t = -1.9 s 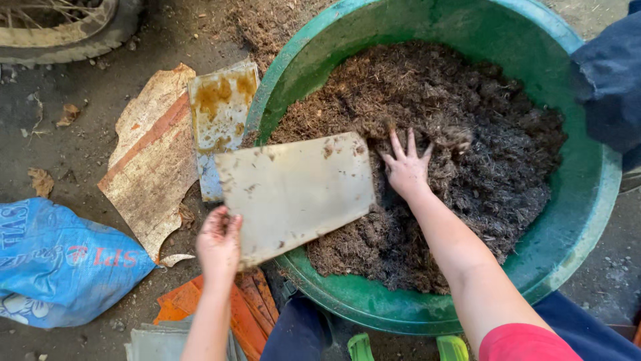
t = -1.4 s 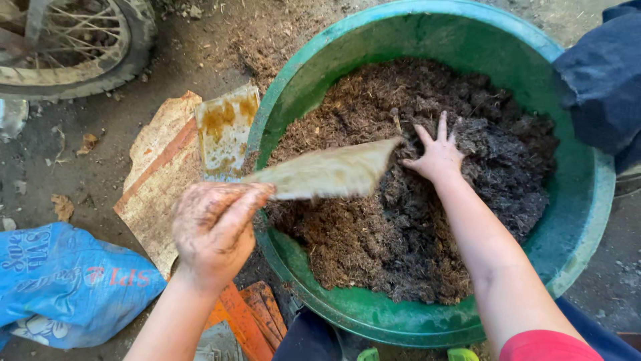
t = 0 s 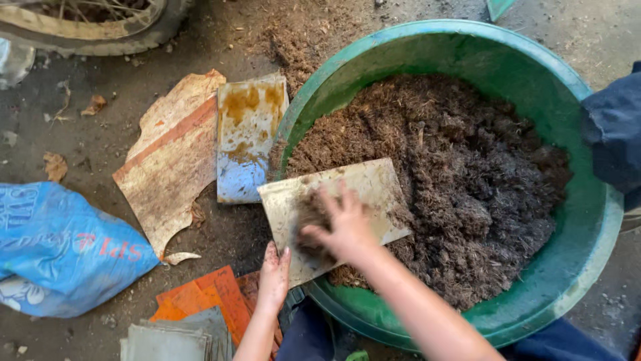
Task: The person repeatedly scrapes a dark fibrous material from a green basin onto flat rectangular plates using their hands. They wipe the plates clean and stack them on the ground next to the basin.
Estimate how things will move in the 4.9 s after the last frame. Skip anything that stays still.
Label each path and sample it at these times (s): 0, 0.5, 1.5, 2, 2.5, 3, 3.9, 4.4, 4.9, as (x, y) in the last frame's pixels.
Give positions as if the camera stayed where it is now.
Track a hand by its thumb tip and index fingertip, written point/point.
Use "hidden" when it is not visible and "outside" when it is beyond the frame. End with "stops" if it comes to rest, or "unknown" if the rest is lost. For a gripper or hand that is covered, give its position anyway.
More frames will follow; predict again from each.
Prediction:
off-white rectangular plate: (334, 218) (327, 223) (225, 240) (195, 241) (200, 234) (163, 225) (320, 203) (316, 209) (320, 205)
small flat piece of wood: hidden hidden (343, 116) (380, 150) (420, 186) (462, 224) stops
clump of dark brown fiber: hidden hidden hidden hidden hidden (316, 249) (394, 214) (367, 184) (389, 140)
left hand: (288, 248)/(279, 236) (287, 257)/(275, 248) (166, 315)/(150, 311) (141, 333)/(123, 323) (150, 323)/(133, 314) (107, 333)/(89, 332) (275, 238)/(270, 229) (276, 252)/(264, 241) (278, 246)/(266, 237)
right hand: (318, 232)/(329, 195) (367, 190)/(371, 172) (350, 138)/(350, 125) (362, 222)/(348, 197) (339, 157)/(340, 139) (312, 240)/(313, 207) (390, 239)/(384, 196) (351, 200)/(349, 182) (377, 150)/(376, 138)

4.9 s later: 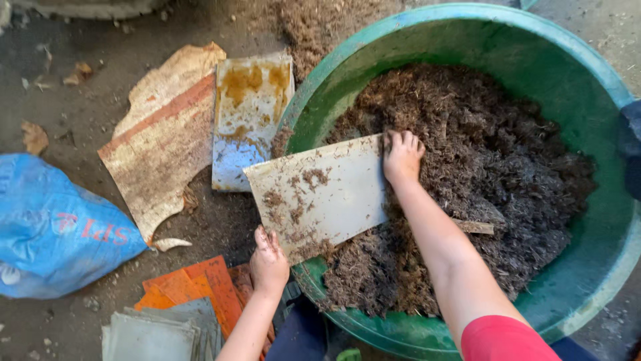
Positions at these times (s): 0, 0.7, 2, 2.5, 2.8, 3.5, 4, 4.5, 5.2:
off-white rectangular plate: (320, 197) (318, 197) (341, 187) (340, 190) (344, 187) (345, 194) (346, 175) (344, 178) (340, 176)
clump of dark brown fiber: (399, 132) (404, 160) hidden hidden hidden hidden hidden hidden hidden
left hand: (274, 237)/(262, 227) (273, 237)/(264, 229) (300, 262)/(296, 248) (301, 259)/(295, 246) (300, 260)/(295, 245) (300, 265)/(296, 253) (300, 250)/(297, 238) (298, 247)/(294, 239) (287, 252)/(281, 249)
right hand: (385, 142)/(384, 129) (381, 174)/(386, 150) (307, 255)/(298, 225) (352, 140)/(359, 128) (290, 212)/(294, 181) (309, 161)/(306, 145) (337, 163)/(344, 143) (378, 182)/(390, 167) (303, 243)/(284, 222)

